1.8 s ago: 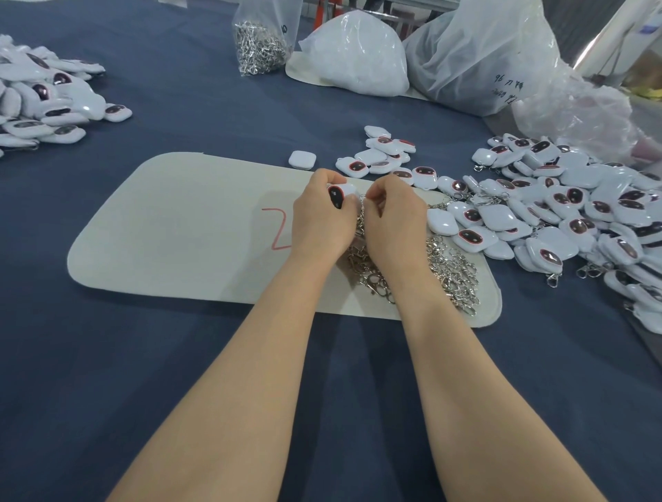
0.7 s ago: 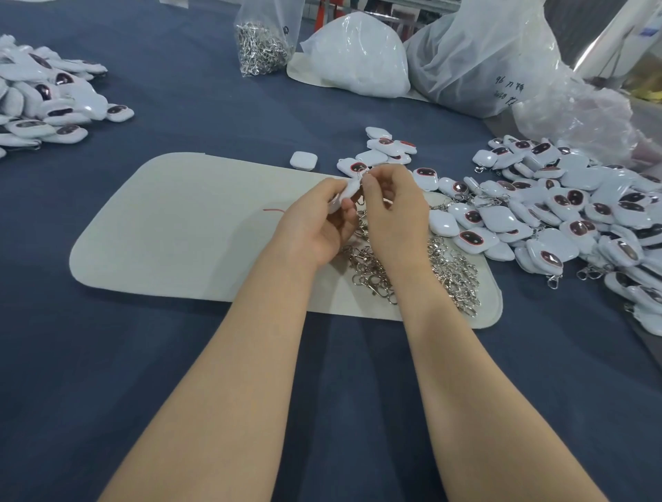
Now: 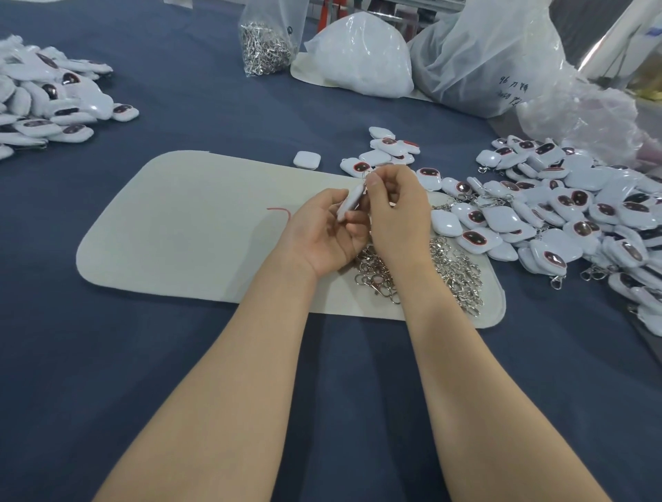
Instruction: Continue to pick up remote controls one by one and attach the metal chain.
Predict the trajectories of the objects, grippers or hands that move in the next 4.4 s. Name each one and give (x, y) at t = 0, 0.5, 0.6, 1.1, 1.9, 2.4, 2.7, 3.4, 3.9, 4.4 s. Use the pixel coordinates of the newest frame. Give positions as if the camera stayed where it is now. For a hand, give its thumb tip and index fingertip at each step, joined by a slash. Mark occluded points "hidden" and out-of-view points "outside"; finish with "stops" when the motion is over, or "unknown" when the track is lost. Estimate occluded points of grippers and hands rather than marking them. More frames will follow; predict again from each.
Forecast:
white remote control with dark red oval: (351, 201) (344, 190) (342, 191) (351, 200) (347, 197) (348, 200) (351, 201) (360, 178) (351, 181) (341, 182)
metal chain with clasp: (367, 184) (363, 186) (361, 188) (371, 192) (368, 186) (370, 188) (373, 201) (382, 179) (376, 182) (365, 193)
left hand: (353, 196)/(369, 195) (350, 187)/(346, 190) (346, 186)/(344, 192) (355, 196)/(367, 202) (345, 191)/(355, 203) (348, 193)/(351, 204) (351, 191)/(350, 211) (352, 168)/(361, 187) (343, 164)/(350, 192) (335, 159)/(335, 193)
right hand: (373, 174)/(369, 177) (373, 180)/(365, 184) (372, 181)/(365, 187) (375, 175)/(370, 181) (366, 190)/(368, 190) (380, 179)/(373, 187) (382, 191)/(379, 203) (388, 170)/(384, 175) (382, 177)/(375, 180) (375, 187)/(367, 194)

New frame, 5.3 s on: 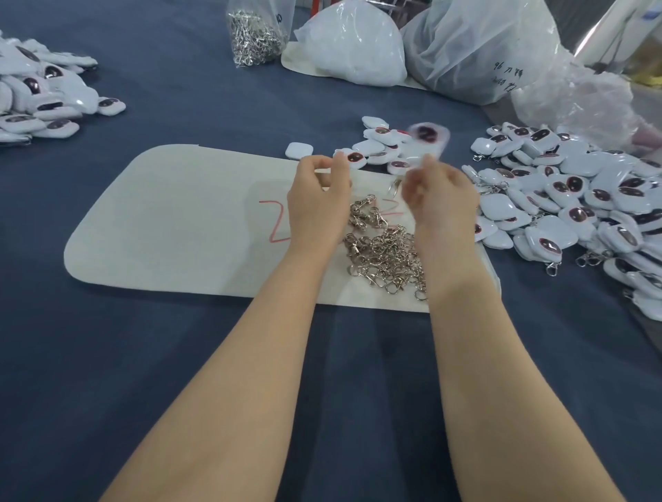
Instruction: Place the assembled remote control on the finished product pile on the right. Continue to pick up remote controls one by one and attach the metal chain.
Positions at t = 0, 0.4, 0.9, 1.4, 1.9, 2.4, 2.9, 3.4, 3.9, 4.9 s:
plain white square remote control: (299, 151) (299, 151) (299, 151) (323, 146) hidden hidden hidden hidden hidden hidden
bunch of white remote controls: (378, 145) (378, 145) (376, 143) (373, 140) (375, 143) (373, 144) (373, 126) (383, 127) (373, 147) (354, 170)
left hand: (340, 150)/(342, 164) (328, 171)/(335, 169) (352, 153)/(343, 146) (338, 160)/(333, 153) (344, 160)/(347, 160) (318, 156)/(316, 140) (349, 132)/(345, 126) (353, 105)/(353, 109) (353, 109)/(360, 117) (330, 125)/(337, 126)
right hand: (422, 161)/(409, 168) (414, 177)/(414, 155) (371, 159)/(389, 142) (373, 156)/(369, 155) (373, 156)/(363, 142) (341, 161)/(334, 144) (388, 128)/(382, 132) (361, 118)/(353, 116) (366, 146)/(366, 147) (342, 141)/(344, 142)

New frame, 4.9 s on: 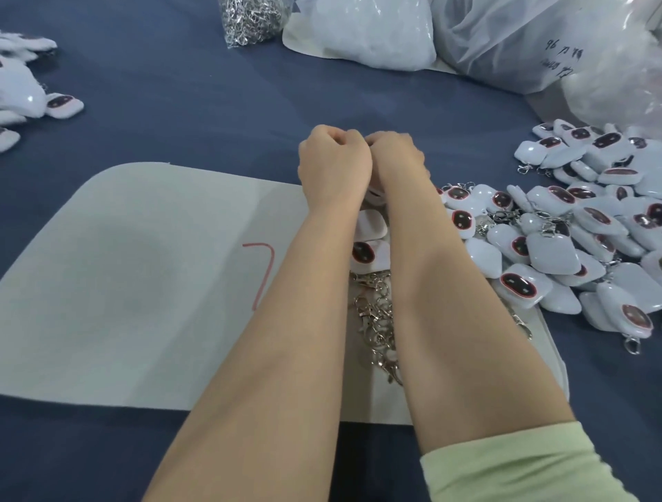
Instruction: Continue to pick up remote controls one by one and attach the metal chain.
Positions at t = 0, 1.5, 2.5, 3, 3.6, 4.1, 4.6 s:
white remote control with dark red oval: hidden (336, 206) (353, 196) (338, 188) (340, 187) (345, 190) (344, 191)
metal chain with clasp: hidden (366, 255) (396, 210) (375, 206) (376, 209) stops
bunch of white remote controls: (372, 212) (415, 331) stops
left hand: (341, 136)/(350, 137) (347, 208)/(346, 184) (387, 217)/(388, 215) (366, 202)/(370, 211) (360, 206)/(366, 205) stops
right hand: (356, 151)/(358, 150) (371, 251)/(361, 247) (411, 208)/(408, 188) (387, 205)/(375, 196) (385, 214)/(377, 201) (388, 215)/(388, 207) (380, 217)/(379, 209)

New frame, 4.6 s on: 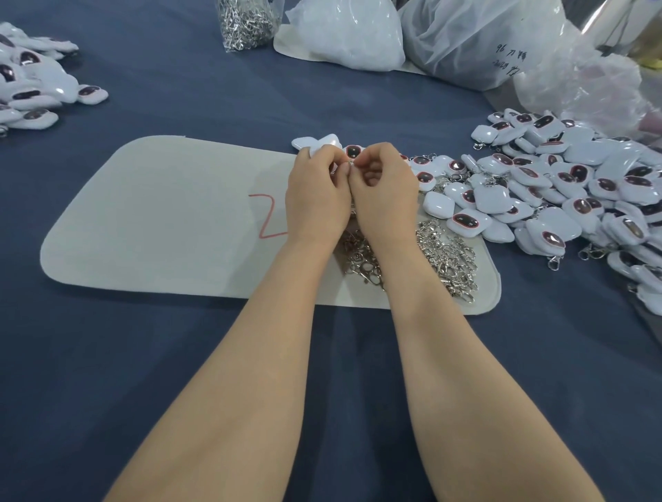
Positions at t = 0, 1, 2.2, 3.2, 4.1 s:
white remote control with dark red oval: (326, 148) (324, 149) (323, 155) (339, 165) (339, 162)
metal chain with clasp: (352, 165) (352, 165) (349, 175) (360, 175) (359, 166)
left hand: (339, 162)/(346, 163) (337, 159)/(342, 163) (334, 170)/(341, 170) (344, 165)/(340, 153) (324, 159)/(334, 159)
right hand: (354, 169)/(353, 161) (356, 166)/(357, 161) (357, 175)/(353, 170) (375, 167)/(369, 165) (367, 153)/(362, 151)

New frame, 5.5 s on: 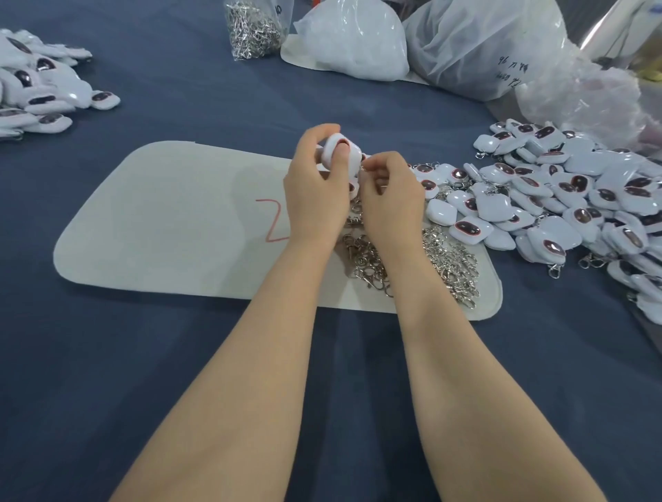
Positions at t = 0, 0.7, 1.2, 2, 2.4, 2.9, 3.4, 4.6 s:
white remote control with dark red oval: (341, 155) (340, 162) (336, 157) (352, 156) (541, 220) stops
white remote control with dark red oval: hidden hidden hidden hidden hidden (393, 162) (317, 157) (336, 160)
metal chain with clasp: (363, 162) (354, 151) (359, 165) hidden hidden hidden hidden hidden
metal chain with clasp: hidden hidden hidden hidden hidden hidden (347, 222) (363, 168)
left hand: (336, 145)/(337, 129) (333, 162)/(339, 164) (322, 148)/(322, 142) (320, 122)/(318, 113) (299, 140)/(314, 146) (322, 142)/(347, 169) (308, 166)/(321, 168) (358, 162)/(364, 171)
right hand: (367, 172)/(361, 167) (363, 157)/(355, 153) (373, 160)/(367, 164) (361, 160)/(361, 167) (415, 173)/(424, 163) (416, 149)/(409, 151) (347, 220)/(349, 215) (368, 163)/(366, 164)

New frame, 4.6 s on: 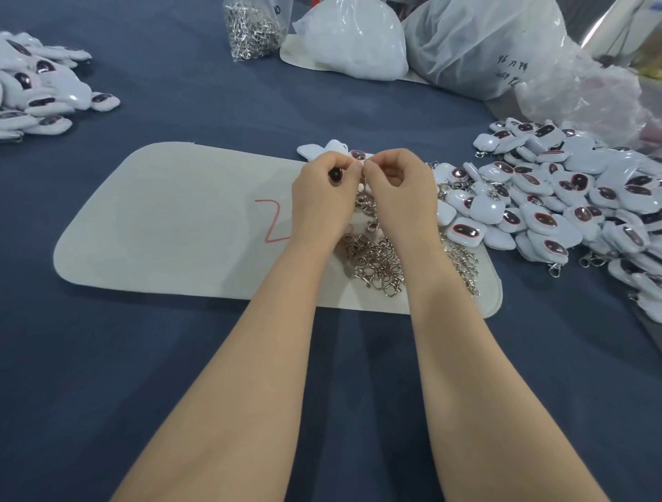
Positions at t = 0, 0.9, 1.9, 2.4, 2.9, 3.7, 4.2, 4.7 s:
white remote control with dark red oval: (335, 160) (332, 156) (333, 159) (336, 164) (352, 174) (349, 168) (345, 169) (342, 166)
metal chain with clasp: (363, 168) (358, 175) (359, 178) (360, 185) (375, 181) (373, 168) (370, 168) (366, 168)
left hand: (357, 161)/(364, 170) (346, 167)/(351, 175) (346, 170)/(353, 174) (350, 170)/(360, 173) (358, 173)/(351, 165) (347, 163)/(351, 157) (336, 160)/(338, 160) (331, 156)/(333, 151)
right hand: (368, 163)/(365, 164) (366, 174)/(363, 162) (363, 173)/(365, 166) (367, 176)/(367, 170) (385, 175)/(383, 171) (378, 170)/(374, 160) (379, 167)/(373, 166) (368, 171)/(367, 164)

